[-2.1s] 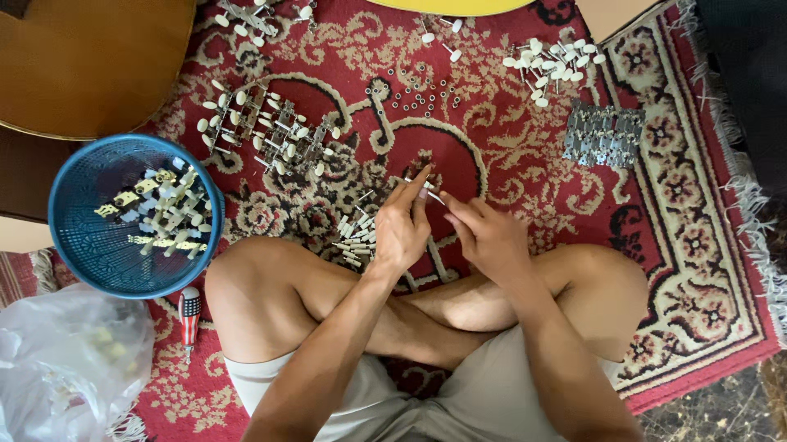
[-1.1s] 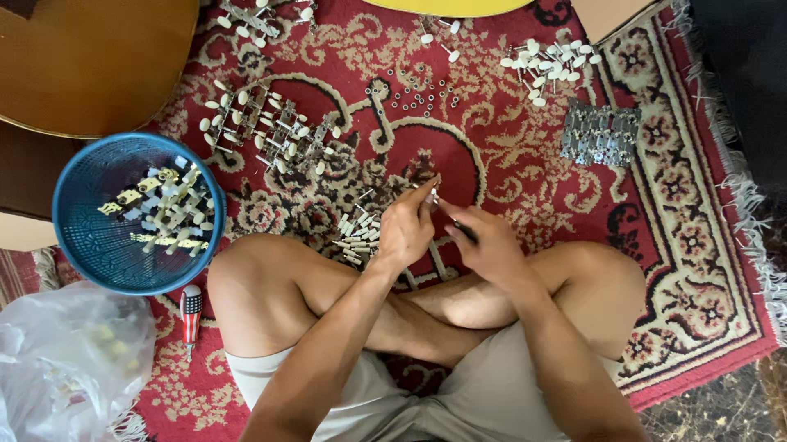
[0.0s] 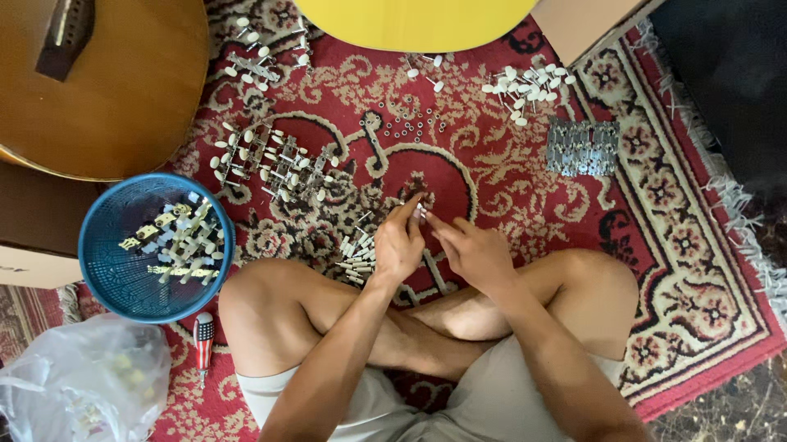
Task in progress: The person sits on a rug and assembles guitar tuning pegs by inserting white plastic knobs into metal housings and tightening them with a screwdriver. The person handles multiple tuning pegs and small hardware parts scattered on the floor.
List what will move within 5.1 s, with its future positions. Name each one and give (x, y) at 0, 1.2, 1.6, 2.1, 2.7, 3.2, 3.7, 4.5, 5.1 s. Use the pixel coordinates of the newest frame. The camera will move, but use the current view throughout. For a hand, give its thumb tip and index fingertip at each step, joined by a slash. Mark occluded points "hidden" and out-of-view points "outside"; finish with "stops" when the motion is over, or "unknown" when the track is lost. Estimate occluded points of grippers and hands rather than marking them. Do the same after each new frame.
right hand: (437, 235)/(426, 221) (440, 237)/(433, 216) (438, 236)/(432, 226) (438, 233)/(433, 226) (445, 235)/(438, 214) (447, 229)/(435, 214) (444, 227)/(438, 229) (441, 233)/(454, 235) (440, 233)/(441, 228)

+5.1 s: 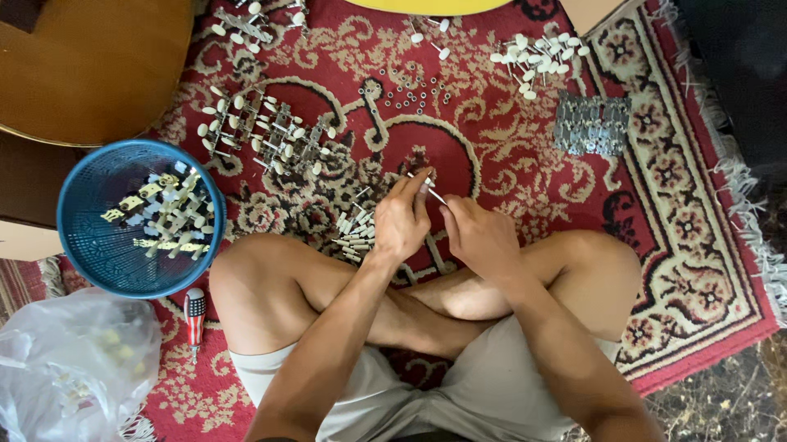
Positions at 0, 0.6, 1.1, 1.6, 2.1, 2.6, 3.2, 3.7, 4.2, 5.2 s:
black-handled screwdriver: (453, 210) (450, 213) (461, 226) (464, 206) (467, 183) (461, 191) stops
metal tuner plate with white knob: (421, 185) (421, 189) (434, 194) (414, 177) (409, 173) (399, 168) (396, 162) (412, 167) (429, 176) (427, 169)
tuning key with cream knob: hidden hidden hidden hidden hidden (530, 92) (523, 81) (476, 109) (440, 184) (435, 178)
left hand: (425, 189)/(433, 171) (427, 192)/(435, 174) (438, 196)/(454, 180) (411, 179)/(421, 160) (403, 172)/(416, 161) (398, 162)/(410, 161) (389, 165)/(397, 152) (414, 174)/(409, 153) (430, 182)/(432, 165) (421, 179)/(429, 174)
right hand: (444, 212)/(444, 207) (448, 214)/(451, 217) (455, 211)/(448, 232) (467, 198)/(452, 207) (457, 188)/(463, 176) (472, 174)/(480, 171) (519, 95)/(528, 88) (478, 122)/(480, 111) (438, 180)/(433, 174) (435, 178)/(434, 169)

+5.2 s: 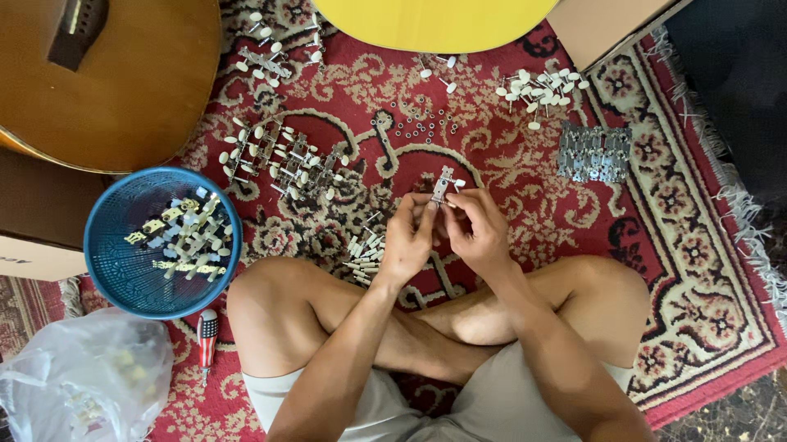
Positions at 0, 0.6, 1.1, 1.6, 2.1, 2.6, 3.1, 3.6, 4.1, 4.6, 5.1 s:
metal tuner plate with white knob: (438, 196) (436, 198) (438, 197) (282, 168) (333, 168) (388, 180) (433, 197) (439, 204) (436, 201) (430, 200) (379, 177)
tuning key with cream knob: (446, 205) (449, 206) (377, 187) (297, 166) (344, 169) (395, 174) (448, 195) (454, 202) (449, 199) (442, 198) (388, 170)
left hand: (432, 205)/(439, 201) (427, 205)/(443, 209) (431, 202)/(445, 211) (285, 182)/(303, 178) (330, 182)/(341, 174) (384, 187)/(385, 184) (435, 213)/(432, 195) (441, 219)/(438, 200) (439, 214)/(436, 199) (432, 211)/(430, 204) (384, 184)/(378, 179)
right hand: (446, 205)/(445, 197) (442, 209)/(444, 205) (442, 206)/(444, 205) (513, 174)/(508, 175) (408, 229)/(399, 221) (408, 231)/(408, 217) (453, 202)/(450, 192) (444, 204)/(441, 201) (445, 203)/(443, 203) (437, 210)/(435, 204) (429, 146)/(435, 144)

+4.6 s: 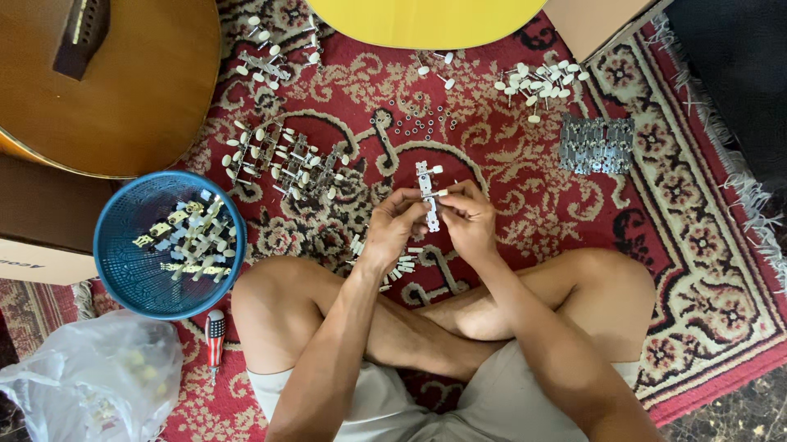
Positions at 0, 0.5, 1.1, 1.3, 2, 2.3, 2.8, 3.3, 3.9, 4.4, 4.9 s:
metal tuner plate with white knob: (428, 196) (377, 175) (391, 173) (392, 176) (419, 181) (426, 182) (431, 186) (431, 184) (435, 185) stops
tuning key with cream knob: (439, 194) (387, 167) (402, 166) (403, 171) (431, 178) (438, 180) (442, 183) (444, 182) (448, 184) stops
left hand: (430, 207)/(428, 200) (382, 181)/(376, 176) (392, 181)/(388, 174) (396, 183)/(391, 175) (422, 193)/(417, 182) (429, 199)/(423, 187) (431, 198)/(425, 187) (431, 201)/(428, 186) (440, 199)/(433, 187) stops
right hand: (435, 206)/(433, 200) (427, 143)/(434, 141) (434, 208)/(436, 201) (440, 213)/(441, 208) (434, 194)/(435, 187) (433, 193)/(433, 187) (431, 197)/(434, 192) (434, 194)/(437, 200) (437, 196)/(441, 195) (440, 196)/(445, 196) (440, 199)/(447, 198)

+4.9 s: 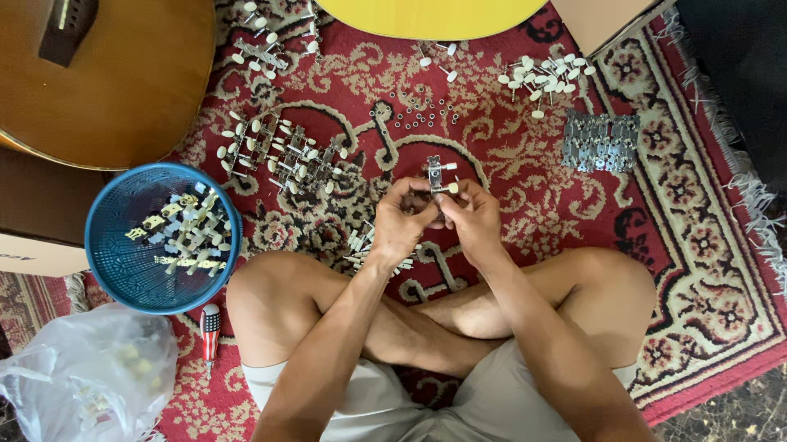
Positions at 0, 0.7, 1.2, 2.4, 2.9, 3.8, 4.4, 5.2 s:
metal tuner plate with white knob: (437, 187) (435, 186) (433, 184) (437, 185) (437, 186) (435, 186) (429, 186) (419, 182)
tuning key with cream knob: (450, 188) (448, 185) (445, 181) (450, 185) (450, 185) (449, 183) (443, 182) (432, 178)
left hand: (444, 201)/(435, 187) (446, 201)/(436, 190) (435, 198)/(427, 185) (441, 199)/(432, 187) (442, 201)/(434, 190) (442, 202)/(434, 192) (434, 202)/(426, 189) (425, 198)/(417, 185)
right hand: (438, 197)/(445, 197) (436, 196)/(442, 191) (436, 197)/(441, 192) (440, 197)/(448, 191) (441, 194)/(447, 190) (440, 196)/(445, 195) (462, 193)/(462, 191) (441, 207)/(442, 200)

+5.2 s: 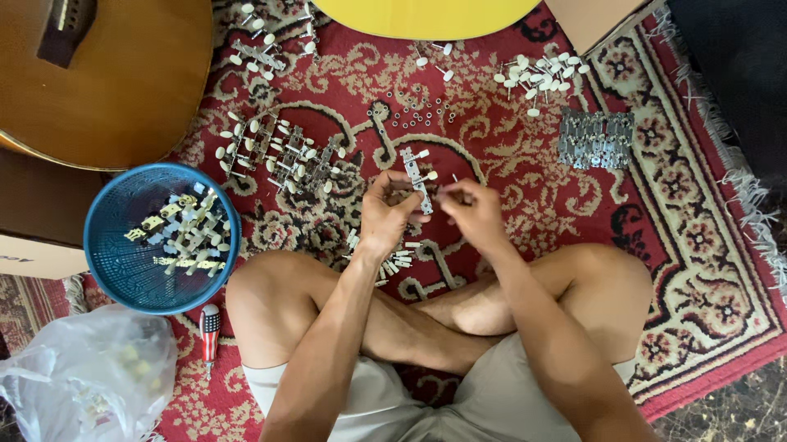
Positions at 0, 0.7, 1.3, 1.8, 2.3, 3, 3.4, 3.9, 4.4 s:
metal tuner plate with white knob: (417, 180) (427, 184) (430, 185) (431, 185) (432, 185) (432, 186) (431, 189) (419, 184) (419, 181)
tuning key with cream knob: (429, 177) (439, 182) (442, 182) (443, 182) (444, 183) (445, 183) (444, 185) (432, 179) (430, 177)
left hand: (422, 196)/(415, 184) (435, 197)/(425, 188) (435, 199)/(426, 189) (433, 200)/(427, 188) (434, 197)/(427, 186) (439, 195)/(429, 190) (438, 200)/(428, 190) (425, 197)/(416, 185) (425, 196)/(417, 184)
right hand: (439, 205)/(439, 199) (432, 193)/(435, 187) (435, 194)/(439, 191) (433, 193)/(437, 190) (431, 193)/(438, 192) (436, 193)/(441, 193) (452, 186)/(446, 194) (461, 215)/(472, 198) (458, 214)/(455, 201)

